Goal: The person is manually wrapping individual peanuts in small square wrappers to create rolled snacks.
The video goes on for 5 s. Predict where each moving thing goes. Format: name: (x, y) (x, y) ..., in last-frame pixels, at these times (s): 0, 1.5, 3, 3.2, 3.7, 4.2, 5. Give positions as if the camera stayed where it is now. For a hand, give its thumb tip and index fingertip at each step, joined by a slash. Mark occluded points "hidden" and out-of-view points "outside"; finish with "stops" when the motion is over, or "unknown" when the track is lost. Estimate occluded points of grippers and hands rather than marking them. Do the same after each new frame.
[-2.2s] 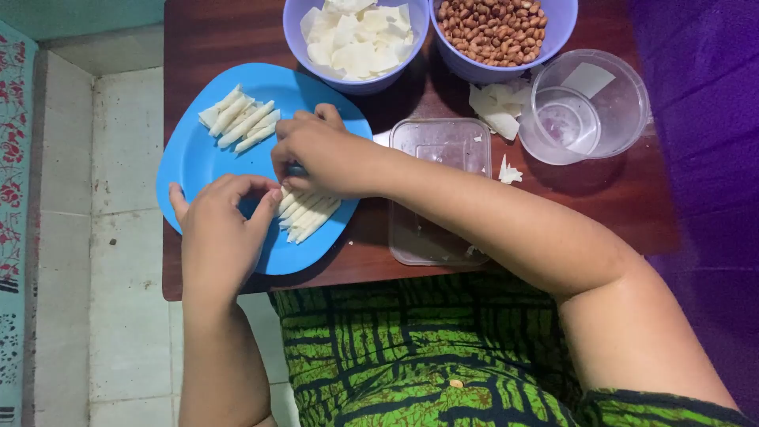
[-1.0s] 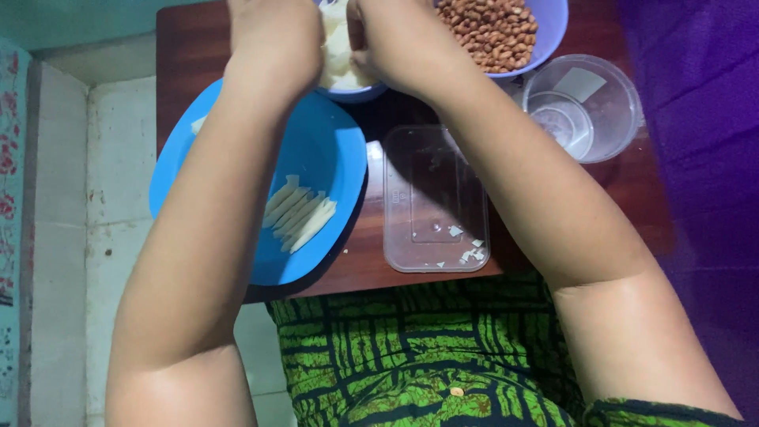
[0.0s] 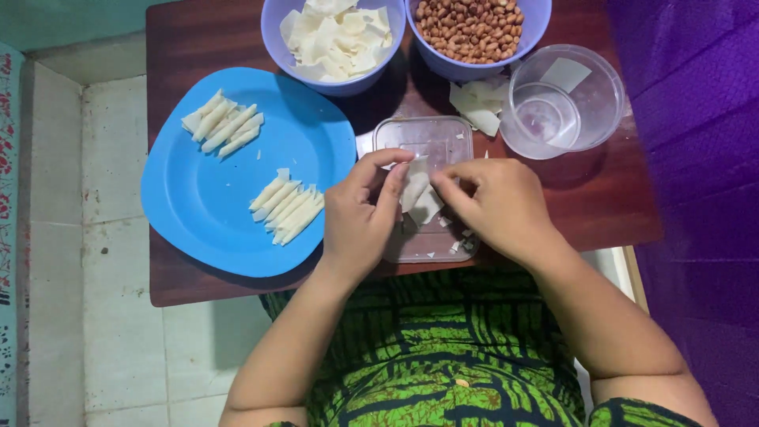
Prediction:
small square white wrapper: (417, 192) (420, 200) (428, 202) stops
left hand: (402, 168)/(412, 157) (405, 193)/(414, 188) (411, 202)/(422, 179) (409, 202)/(420, 180) (423, 199)/(423, 189) (421, 201)/(419, 192) (415, 200)/(416, 181)
right hand: (438, 176)/(436, 181) (435, 204)/(431, 202) (433, 190)/(431, 173) (437, 185)/(438, 181) (434, 186)/(437, 186) (433, 185)/(438, 184) (433, 193)/(439, 193)

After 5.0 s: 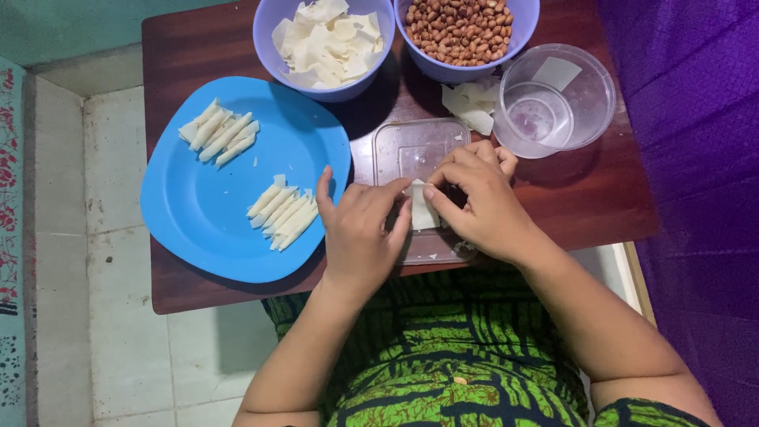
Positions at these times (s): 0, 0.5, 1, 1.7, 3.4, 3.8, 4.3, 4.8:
left hand: (408, 202)/(409, 184) (409, 201)/(407, 194) (413, 211)/(406, 189) (411, 210)/(408, 192) (480, 89)/(470, 92) (419, 229)/(422, 210) (417, 227)/(417, 217) (416, 229)/(417, 219)
right hand: (426, 195)/(432, 195) (424, 194)/(422, 179) (423, 211)/(417, 181) (426, 218)/(421, 189) unknown

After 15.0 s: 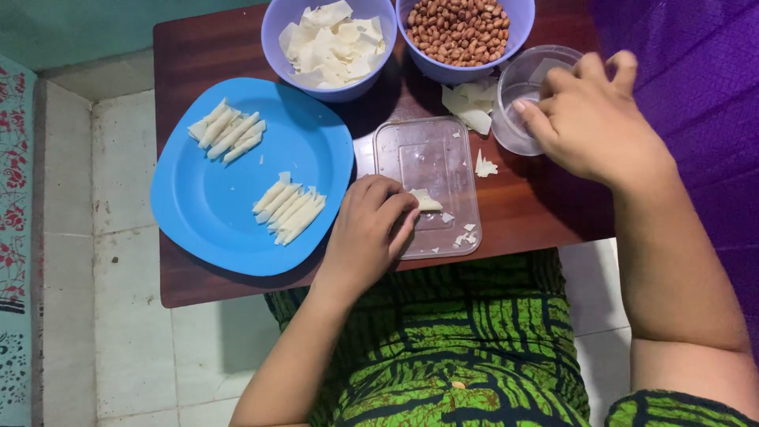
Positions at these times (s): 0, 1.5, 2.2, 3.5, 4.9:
right hand: (517, 106)/(537, 125) (438, 221)/(417, 196) (519, 130)/(528, 129) (428, 217)/(428, 203) (423, 211)/(429, 204)

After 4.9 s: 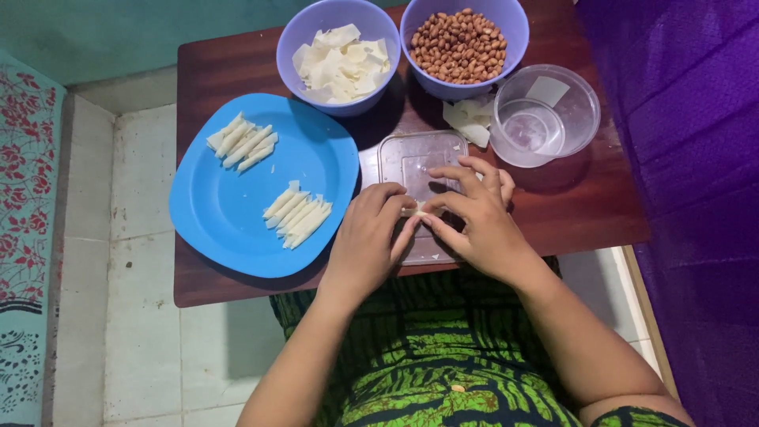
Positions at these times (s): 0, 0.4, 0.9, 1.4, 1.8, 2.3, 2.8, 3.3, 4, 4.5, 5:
small square white wrapper: (419, 211) (421, 211) (421, 210) (422, 214) (422, 214) (431, 217) (420, 220) (422, 220) (429, 223) (431, 227) (386, 213)
left hand: (417, 219)/(414, 206) (420, 218)/(416, 209) (418, 218)/(415, 206) (419, 220)/(417, 208) (420, 220)/(416, 205) (421, 223)/(424, 211) (418, 223)/(423, 212) (415, 225)/(422, 210) (418, 231)/(426, 215) (421, 240)/(428, 224) (377, 222)/(379, 210)
right hand: (423, 219)/(428, 212) (424, 219)/(425, 210) (425, 214)/(426, 208) (425, 216)/(429, 209) (426, 217)/(431, 212) (426, 223)/(426, 213) (428, 221)/(426, 215) (428, 216)/(427, 213) (429, 226)/(429, 217) (429, 232)/(429, 221) (380, 222)/(380, 212)

